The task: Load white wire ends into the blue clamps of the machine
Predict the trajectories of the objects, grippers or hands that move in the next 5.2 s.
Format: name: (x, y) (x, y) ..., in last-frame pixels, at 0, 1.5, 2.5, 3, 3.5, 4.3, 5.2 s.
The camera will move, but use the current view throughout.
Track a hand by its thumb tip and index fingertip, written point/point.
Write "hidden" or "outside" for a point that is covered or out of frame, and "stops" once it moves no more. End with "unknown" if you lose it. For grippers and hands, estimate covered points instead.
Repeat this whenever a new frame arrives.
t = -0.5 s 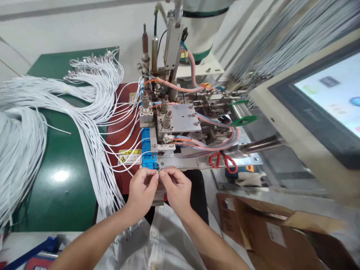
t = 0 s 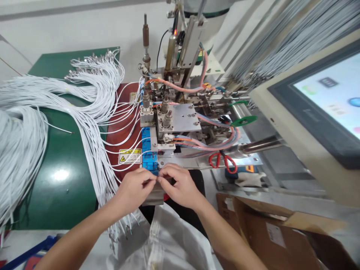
white wire: (151, 178) (146, 167) (142, 155) stops
white wire: hidden hidden hidden (143, 202) (162, 176) (157, 173) (155, 172)
left hand: (154, 180)/(157, 183) (144, 168)/(149, 169) (123, 203)/(121, 207) (135, 198)/(131, 201) (157, 178)/(163, 165) (158, 176)/(161, 177) (154, 175)/(154, 175)
right hand: (160, 177)/(160, 183) (163, 165)/(162, 170) (179, 159)/(174, 169) (185, 166)/(178, 178) (169, 175)/(165, 174) (164, 172)/(164, 175) (162, 170)/(161, 177)

